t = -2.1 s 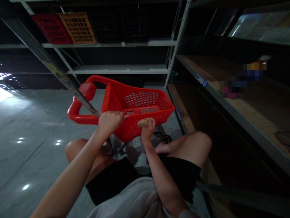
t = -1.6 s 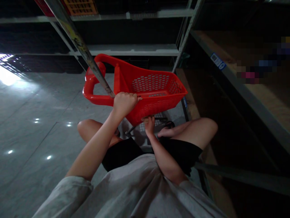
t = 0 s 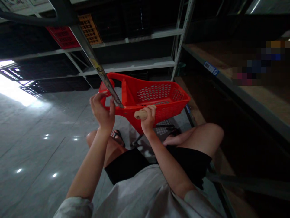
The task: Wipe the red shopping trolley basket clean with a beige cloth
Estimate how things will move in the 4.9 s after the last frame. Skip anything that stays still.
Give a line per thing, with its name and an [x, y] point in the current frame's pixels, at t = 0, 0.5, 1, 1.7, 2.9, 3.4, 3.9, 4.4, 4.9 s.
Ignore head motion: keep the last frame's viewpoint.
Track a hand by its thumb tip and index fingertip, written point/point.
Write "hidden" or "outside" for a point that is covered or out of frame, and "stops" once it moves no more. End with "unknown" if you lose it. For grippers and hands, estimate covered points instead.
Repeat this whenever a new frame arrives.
red shopping trolley: [146, 102] [146, 101] [154, 99] [158, 95] [145, 95] [145, 96] [140, 88] [136, 94] [140, 94]
beige cloth: [141, 114] [142, 124] [150, 122] [155, 116] [141, 57] [159, 93] [145, 95] [144, 71] [159, 108]
left hand: [112, 100]/[109, 95] [123, 98]/[119, 104] [136, 97]/[131, 102] [146, 96]/[140, 102] [139, 96]/[139, 101] [142, 98]/[141, 105] [141, 98]/[141, 105] [147, 100]/[147, 104] [163, 119]/[160, 98]
right hand: [142, 113]/[141, 110] [139, 126]/[137, 125] [147, 126]/[147, 124] [153, 118]/[153, 114] [144, 51]/[142, 23] [166, 93]/[160, 90] [150, 91]/[147, 83] [152, 62]/[150, 53] [155, 121]/[151, 115]

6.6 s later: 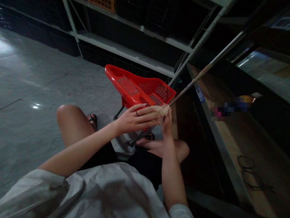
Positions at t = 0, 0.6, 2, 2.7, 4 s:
red shopping trolley: [143, 94] [142, 82] [140, 84] [150, 92] [148, 93]
beige cloth: [161, 111] [144, 88] [148, 80] hidden [151, 117]
left hand: [148, 121]/[158, 122] [141, 89]/[145, 87] [147, 99]/[157, 91] [142, 84]/[140, 87] [148, 109]/[150, 108]

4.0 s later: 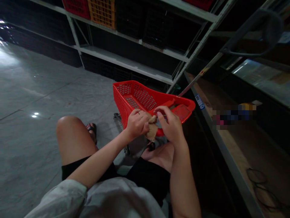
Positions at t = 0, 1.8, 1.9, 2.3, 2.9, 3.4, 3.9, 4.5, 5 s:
red shopping trolley: [147, 105] [136, 103] [136, 102] [137, 103] [137, 103] [136, 103] [134, 104] [136, 105] [136, 106]
beige cloth: [152, 128] [141, 128] [142, 115] [130, 124] [119, 107] [135, 120] [122, 120] [129, 126] [129, 131]
left hand: [148, 120]/[150, 119] [138, 128]/[138, 130] [142, 125]/[143, 124] [131, 126]/[132, 123] [119, 109]/[117, 107] [135, 120]/[131, 117] [123, 119]/[121, 119] [132, 126]/[131, 124] [131, 131]/[130, 130]
right hand: [158, 112]/[153, 111] [162, 106]/[164, 112] [162, 107]/[164, 112] [162, 109]/[164, 114] [145, 112]/[145, 116] [146, 113]/[147, 116] [145, 113]/[147, 116] [146, 112]/[148, 115] [146, 112]/[148, 113]

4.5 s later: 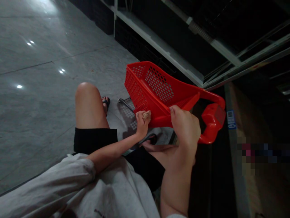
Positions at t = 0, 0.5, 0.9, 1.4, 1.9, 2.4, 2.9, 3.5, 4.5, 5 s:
red shopping trolley: [164, 97] [164, 99] [163, 98] [166, 98] [164, 103] [161, 104] [167, 99] stops
beige cloth: [146, 116] [143, 120] [152, 122] [157, 111] [146, 107] [130, 84] [160, 107] [121, 80] [124, 84] [121, 91]
left hand: [149, 117]/[148, 113] [145, 121]/[144, 118] [154, 125]/[151, 120] [157, 113]/[155, 108] [149, 107]/[148, 104] [133, 88]/[132, 82] [157, 115]/[165, 109] [123, 90]/[124, 80] [123, 87]/[122, 82] [120, 93]/[120, 88]
right hand: [173, 110]/[173, 113] [174, 110]/[173, 110] [173, 110]/[173, 111] [172, 112]/[170, 111] [178, 117]/[175, 121] [169, 114]/[170, 119] [169, 115]/[169, 118] [162, 106]/[162, 110] [152, 101]/[152, 103] [151, 101]/[151, 104]

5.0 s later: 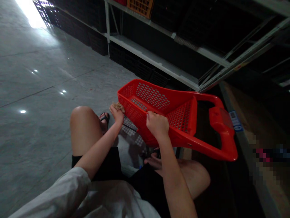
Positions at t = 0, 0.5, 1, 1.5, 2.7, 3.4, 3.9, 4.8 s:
red shopping trolley: [165, 112] [163, 113] [168, 110] [175, 110] [182, 106] [173, 103] [167, 100] [157, 95]
beige cloth: [119, 107] [112, 106] [130, 115] [141, 110] [183, 140] [177, 140] [169, 138] [155, 135]
left hand: [119, 109]/[118, 104] [114, 102]/[115, 103] [131, 116]/[136, 113] [140, 109]/[144, 109] [176, 143]/[170, 136] [162, 128]/[152, 128] [159, 123]/[151, 125] [160, 126]/[154, 128]
right hand: [149, 115]/[150, 117] [146, 118]/[147, 118] [153, 116]/[153, 121] [158, 127]/[156, 130] unknown

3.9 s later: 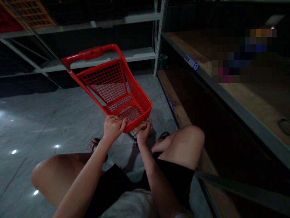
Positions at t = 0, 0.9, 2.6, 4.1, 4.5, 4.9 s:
red shopping trolley: [116, 94] [99, 98] [94, 101] [104, 114] [100, 118] [102, 117]
beige cloth: [148, 123] [135, 130] [141, 125] [152, 121] [144, 111] [140, 128]
left hand: [125, 120]/[122, 127] [125, 122]/[125, 127] [120, 122]/[125, 115] [124, 124]/[132, 114] [110, 130]/[118, 123] [108, 129]/[116, 120]

